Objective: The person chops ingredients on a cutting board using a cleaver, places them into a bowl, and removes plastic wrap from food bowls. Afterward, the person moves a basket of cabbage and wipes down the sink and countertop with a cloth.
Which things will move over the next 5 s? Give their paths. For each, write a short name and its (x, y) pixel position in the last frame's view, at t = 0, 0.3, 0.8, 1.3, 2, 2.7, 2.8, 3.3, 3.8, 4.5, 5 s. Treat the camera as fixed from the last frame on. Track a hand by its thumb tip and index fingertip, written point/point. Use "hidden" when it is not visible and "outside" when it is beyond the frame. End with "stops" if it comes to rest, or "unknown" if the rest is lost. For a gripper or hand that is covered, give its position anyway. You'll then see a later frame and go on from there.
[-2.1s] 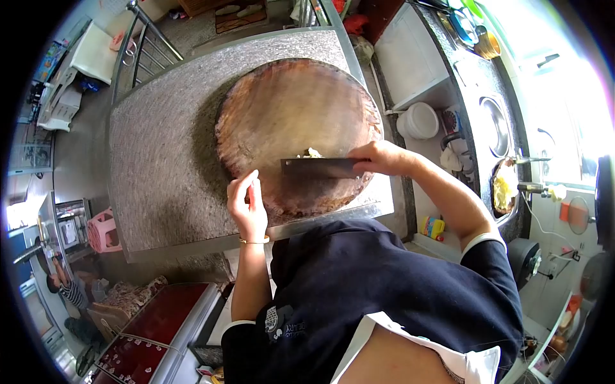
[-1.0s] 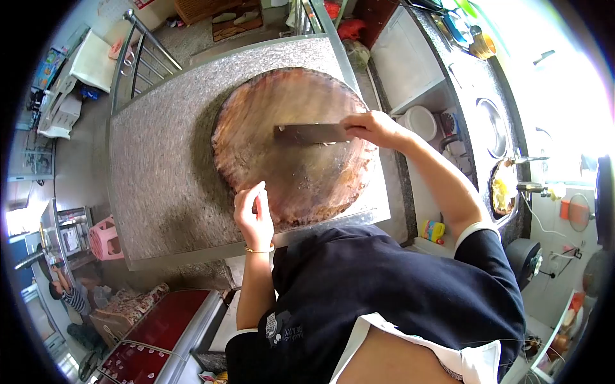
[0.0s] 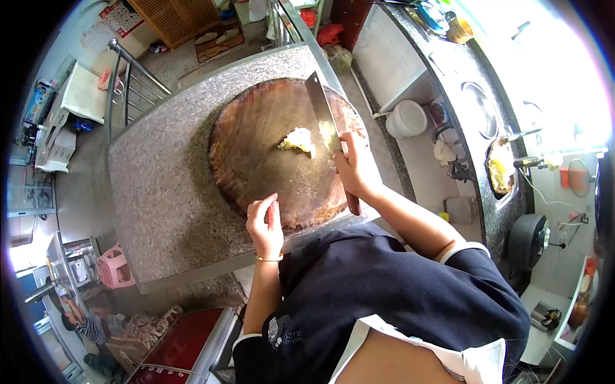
cleaver with wooden handle: (325, 120) (347, 132) (443, 172) (521, 272) (491, 305) (454, 337) (455, 338) (454, 329) (444, 320) (398, 92) (390, 128)
small brown bowl of seasonings: hidden hidden (486, 327) (486, 327) (486, 327) (486, 327) (487, 327) (487, 315) (466, 331) (244, 166) (242, 158)
handful of garlic pieces: hidden hidden hidden hidden (483, 329) (483, 329) (483, 329) (487, 318) (467, 326) (259, 160) (254, 155)
left hand: (274, 203)/(275, 197) (286, 199)/(286, 192) (320, 167)/(317, 159) (497, 210)/(498, 210) (483, 321)/(482, 322) (488, 322)/(487, 321) (491, 322)/(489, 320) (491, 313)/(489, 312) (477, 328)/(474, 330) (253, 188)/(253, 188) (246, 154)/(238, 161)
right hand: (339, 154)/(340, 143) (355, 154)/(354, 146) (441, 190)/(437, 189) (513, 279)/(510, 275) (440, 351)/(447, 346) (457, 327)/(463, 323) (459, 325)/(465, 321) (461, 317)/(464, 311) (451, 307)/(449, 302) (412, 106)/(406, 106) (398, 147)/(395, 149)

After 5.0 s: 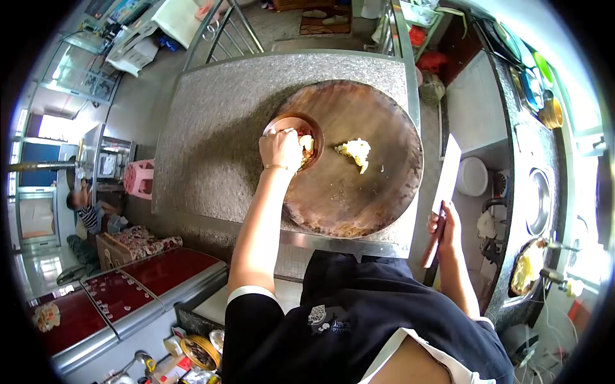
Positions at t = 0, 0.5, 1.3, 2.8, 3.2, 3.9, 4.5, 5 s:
cleaver with wooden handle: (446, 180) (449, 183) (436, 164) (434, 166) (436, 167) (434, 172) (404, 161) (399, 160)
left hand: (302, 141)/(291, 145) (307, 134)/(299, 136) (286, 133)/(285, 131) (305, 130)/(297, 131) (304, 128)/(297, 131) (273, 113)/(282, 115) (303, 145)/(301, 138) (285, 122)/(284, 129)
right hand: (444, 203)/(441, 203) (441, 204)/(441, 207) (429, 189)/(428, 188) (428, 190)/(426, 189) (429, 191)/(429, 191) (428, 195)/(427, 194) (402, 180)/(404, 179) (396, 181)/(399, 178)

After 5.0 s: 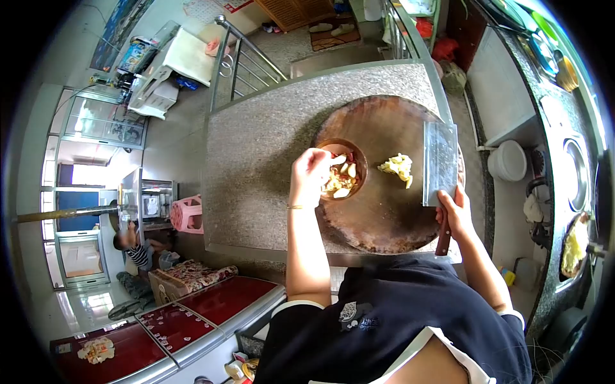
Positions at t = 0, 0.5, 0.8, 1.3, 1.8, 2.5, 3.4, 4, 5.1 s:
cleaver with wooden handle: (440, 169) (439, 171) (438, 171) (438, 171) (439, 171) (438, 172) (437, 173) (436, 173) (338, 182)
handful of garlic pieces: (344, 173) (344, 173) (344, 173) (333, 172) (320, 171) hidden hidden hidden hidden
left hand: (325, 154)/(326, 160) (334, 152)/(336, 156) (338, 155)/(336, 159) (345, 168)/(342, 164) (316, 153)/(326, 158) (353, 170)/(346, 167) (338, 156)/(342, 157) (346, 202)/(343, 197) (305, 199)/(310, 207)
right hand: (441, 191)/(443, 187) (441, 192)/(444, 184) (442, 193)/(444, 184) (440, 192)/(443, 187) (440, 194)/(443, 187) (441, 194)/(443, 187) (439, 195)/(442, 187) (439, 194)/(441, 187) (361, 171)/(361, 163)

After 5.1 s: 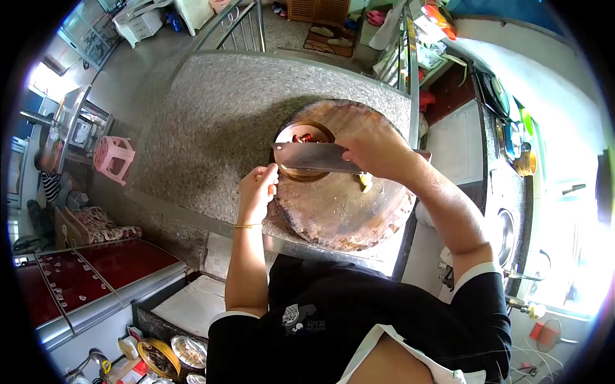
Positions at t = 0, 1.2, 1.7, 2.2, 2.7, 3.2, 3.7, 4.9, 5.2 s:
cleaver with wooden handle: (322, 157) (333, 156) (333, 151) (339, 166) (336, 164) (378, 134) (367, 152) (404, 190) (394, 187)
handful of garlic pieces: hidden hidden hidden (262, 161) (266, 160) (310, 169) (300, 165) stops
left hand: (273, 165)/(273, 176) (289, 171)/(285, 181) (286, 171)/(282, 181) (279, 154)/(272, 163) (285, 154)/(276, 159) (324, 176)/(313, 168) (322, 132)/(324, 126) (357, 160)/(354, 149) (381, 185)/(371, 155)
right hand: (350, 156)/(350, 149) (359, 159)/(362, 151) (355, 158)/(361, 153) (365, 171)/(372, 165) (370, 160)/(373, 155) (402, 156)/(405, 145) (391, 174)/(392, 166) (410, 211)/(413, 204) (398, 209)/(404, 200)

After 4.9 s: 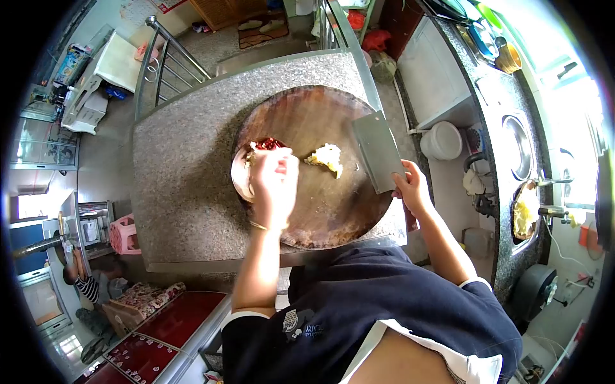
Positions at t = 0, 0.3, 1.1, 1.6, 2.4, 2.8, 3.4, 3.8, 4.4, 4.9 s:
cleaver with wooden handle: (380, 156) (366, 159) (307, 167) (344, 155) (367, 158) (371, 166) (386, 167) (470, 191) (521, 315) (504, 332)
small brown bowl of seasonings: (256, 169) (256, 169) (256, 169) (256, 169) (262, 170) (262, 171) (265, 169) (333, 172) (509, 280) (501, 311)
pile of chopped ginger: (326, 157) (326, 157) (326, 157) (326, 157) (326, 157) (326, 157) (263, 154) (316, 149) (496, 271) (492, 311)
handful of garlic pieces: (264, 183) (264, 183) (264, 183) (264, 183) (264, 183) (264, 183) (263, 180) (312, 178) (494, 271) (489, 311)
left hand: (299, 163)/(291, 154) (348, 166)/(320, 142) (274, 133)/(268, 135) (270, 138)/(263, 139) (237, 188)/(240, 188) (230, 193)/(235, 191) (240, 172)/(229, 169) (331, 164)/(320, 151) (514, 266)/(512, 262) (505, 297)/(503, 292)
right hand: (394, 176)/(395, 165) (379, 182)/(383, 167) (326, 189)/(326, 171) (361, 179)/(361, 166) (380, 179)/(381, 168) (385, 189)/(386, 176) (403, 196)/(405, 180) (472, 212)/(472, 197) (513, 323)/(513, 323) (499, 333)/(497, 336)

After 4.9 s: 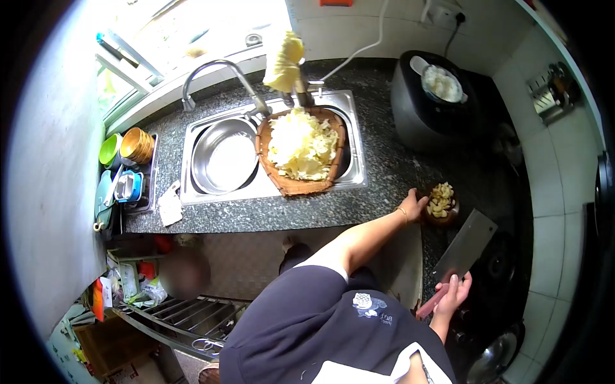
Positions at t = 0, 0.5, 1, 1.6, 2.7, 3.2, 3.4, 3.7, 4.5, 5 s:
cleaver with wooden handle: (463, 250) (236, 160) (222, 149) (233, 144) (228, 159) (219, 150) (212, 144) (204, 145) (210, 166) (268, 205)
left hand: (421, 196)/(415, 190) (211, 153)/(211, 155) (220, 153)/(231, 147) (214, 148)/(225, 145) (219, 152)/(218, 152) (223, 156)/(236, 149) (220, 170)/(225, 145) (205, 163)/(202, 147) (195, 159)/(195, 158) (223, 167)/(216, 152)
right hand: (454, 274)/(461, 266) (243, 173)/(248, 163) (224, 165)/(231, 160) (232, 160)/(242, 155) (238, 173)/(237, 162) (228, 168)/(228, 157) (220, 165)/(222, 155) (209, 166)/(214, 156) (229, 196)/(236, 192) (297, 225)/(301, 218)

